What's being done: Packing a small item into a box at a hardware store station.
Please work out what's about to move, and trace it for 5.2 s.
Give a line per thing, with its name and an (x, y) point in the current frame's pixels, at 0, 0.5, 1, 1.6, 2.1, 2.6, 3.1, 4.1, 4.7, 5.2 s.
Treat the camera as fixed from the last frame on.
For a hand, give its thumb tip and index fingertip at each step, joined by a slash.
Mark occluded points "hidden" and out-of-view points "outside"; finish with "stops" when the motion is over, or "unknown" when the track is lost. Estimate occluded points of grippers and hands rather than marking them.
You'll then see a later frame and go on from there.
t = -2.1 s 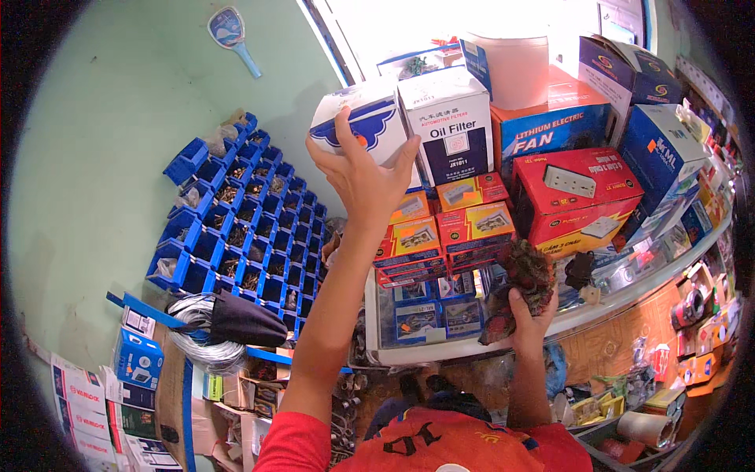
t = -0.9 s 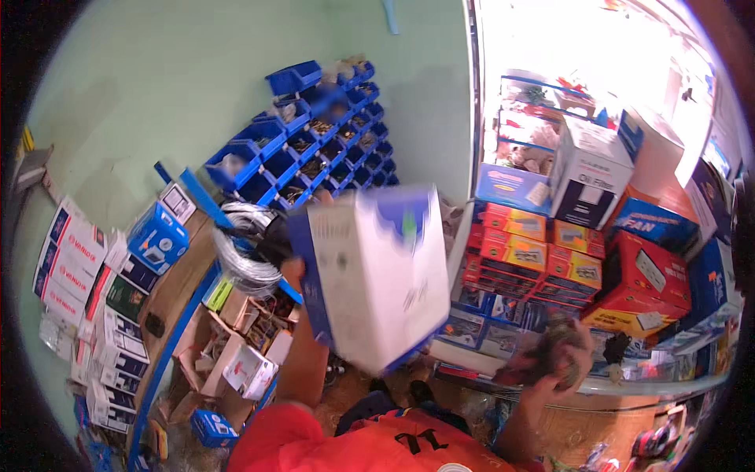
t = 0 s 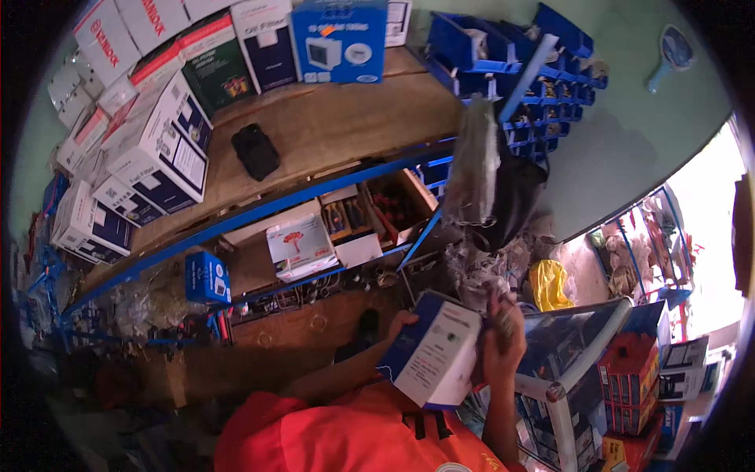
white and blue carton: (433, 350) (397, 325) (396, 333) (406, 345) (403, 349) (401, 333) (412, 343) (417, 345) (406, 322) (346, 284)
dark patterned rag: (497, 316) (426, 329) (406, 347) (410, 366) (417, 353) (420, 350) (450, 303) (451, 306) (405, 311) (336, 302)
left hand: (391, 309)/(420, 300) (372, 299)/(398, 298) (388, 325)/(405, 319) (399, 315)/(422, 305) (386, 327)/(414, 316) (373, 337)/(399, 316) (388, 310)/(411, 296) (372, 351)/(402, 333) (383, 304)/(389, 288) (323, 284)/(304, 271)
right hand: (482, 335)/(495, 312) (423, 345)/(431, 326) (408, 364)/(413, 343) (412, 388)/(411, 367) (418, 375)/(417, 353) (421, 371)/(417, 353) (445, 304)/(452, 290) (450, 313)/(452, 302) (411, 326)/(405, 305) (345, 323)/(333, 296)

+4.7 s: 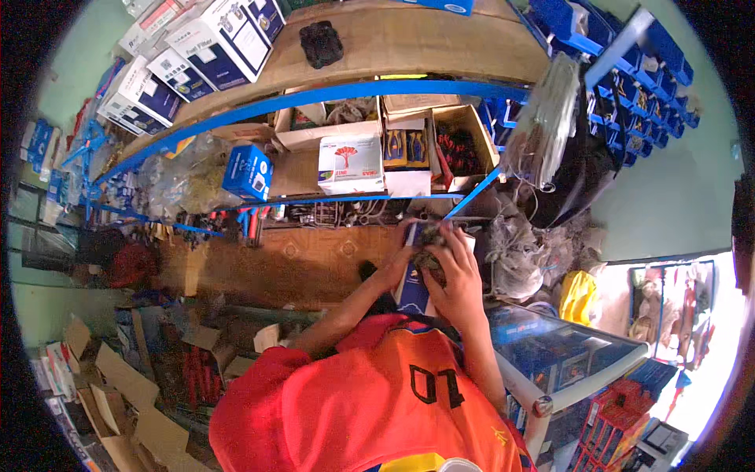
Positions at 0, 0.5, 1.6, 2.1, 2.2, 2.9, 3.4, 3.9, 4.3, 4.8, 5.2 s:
white and blue carton: (431, 269) (384, 208) (389, 240) (399, 241) (391, 241) (368, 278) (390, 266) (403, 252) (416, 239) (434, 219) (437, 224)
dark patterned rag: (432, 253) (365, 219) (384, 221) (381, 232) (380, 237) (302, 227) (321, 229) (376, 255) (394, 253) (403, 267) (387, 255)
left hand: (413, 241)/(426, 229) (360, 200)/(345, 184) (365, 210)/(363, 182) (394, 244)/(381, 194) (395, 257)/(391, 217) (311, 217)/(311, 210) (330, 213)/(317, 206) (391, 239)/(373, 224) (407, 243)/(394, 229) (417, 245)/(403, 231) (404, 237)/(386, 223)
right hand: (432, 271)/(434, 246) (366, 244)/(363, 211) (410, 225)/(424, 189) (421, 240)/(408, 218) (412, 233)/(401, 214) (392, 227)/(376, 217) (429, 240)/(404, 232) unknown

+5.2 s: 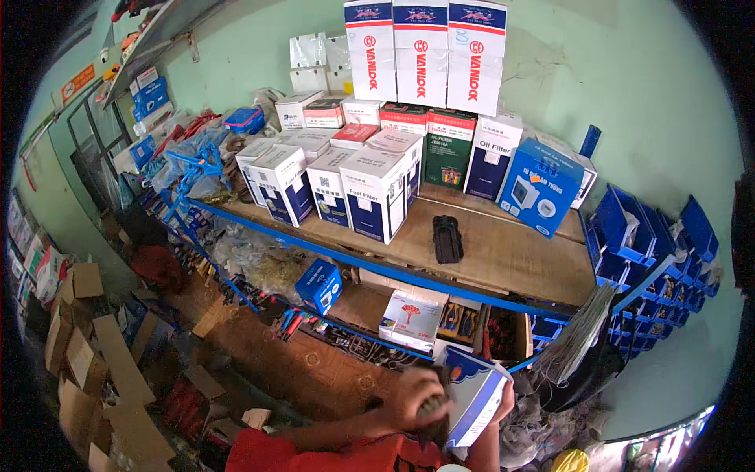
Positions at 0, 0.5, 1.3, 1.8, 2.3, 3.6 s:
white and blue carton: (472, 395) (469, 392) (468, 398) (456, 405) (442, 401) (460, 405)
dark patterned rag: (432, 408) (423, 418) (427, 399) (420, 401) (402, 369) (424, 377)
left hand: (449, 399)/(441, 387) (442, 407)/(434, 396) (443, 397)/(437, 382) (436, 402)/(433, 389) (414, 358)/(414, 355) (440, 386)/(434, 375)
right hand: (512, 380)/(486, 368) (512, 377)/(487, 359) (512, 380)/(486, 365) (499, 384)/(469, 371) (489, 384)/(466, 373) (508, 387)/(487, 374)

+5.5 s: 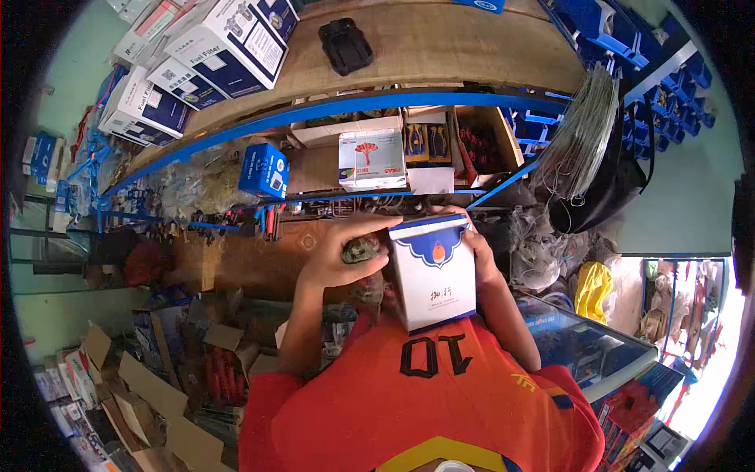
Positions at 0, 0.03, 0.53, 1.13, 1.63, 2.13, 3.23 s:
white and blue carton: (433, 271) (433, 271) (437, 278) (435, 273) (438, 258) (444, 255) (451, 234)
dark patterned rag: (363, 257) (363, 259) (377, 279) (372, 272) (423, 243) (380, 241) (396, 241)
left hand: (385, 259)/(398, 225) (385, 261)/(397, 226) (394, 277)/(409, 244) (388, 261)/(389, 242) (440, 223)/(425, 211) (390, 221)/(375, 215) (418, 238)/(404, 223)
right hand: (467, 230)/(438, 211) (467, 230)/(439, 211) (460, 224)/(445, 218) (441, 276)/(447, 233) (425, 288)/(453, 245) (452, 285)/(488, 242) (488, 229)/(466, 218)

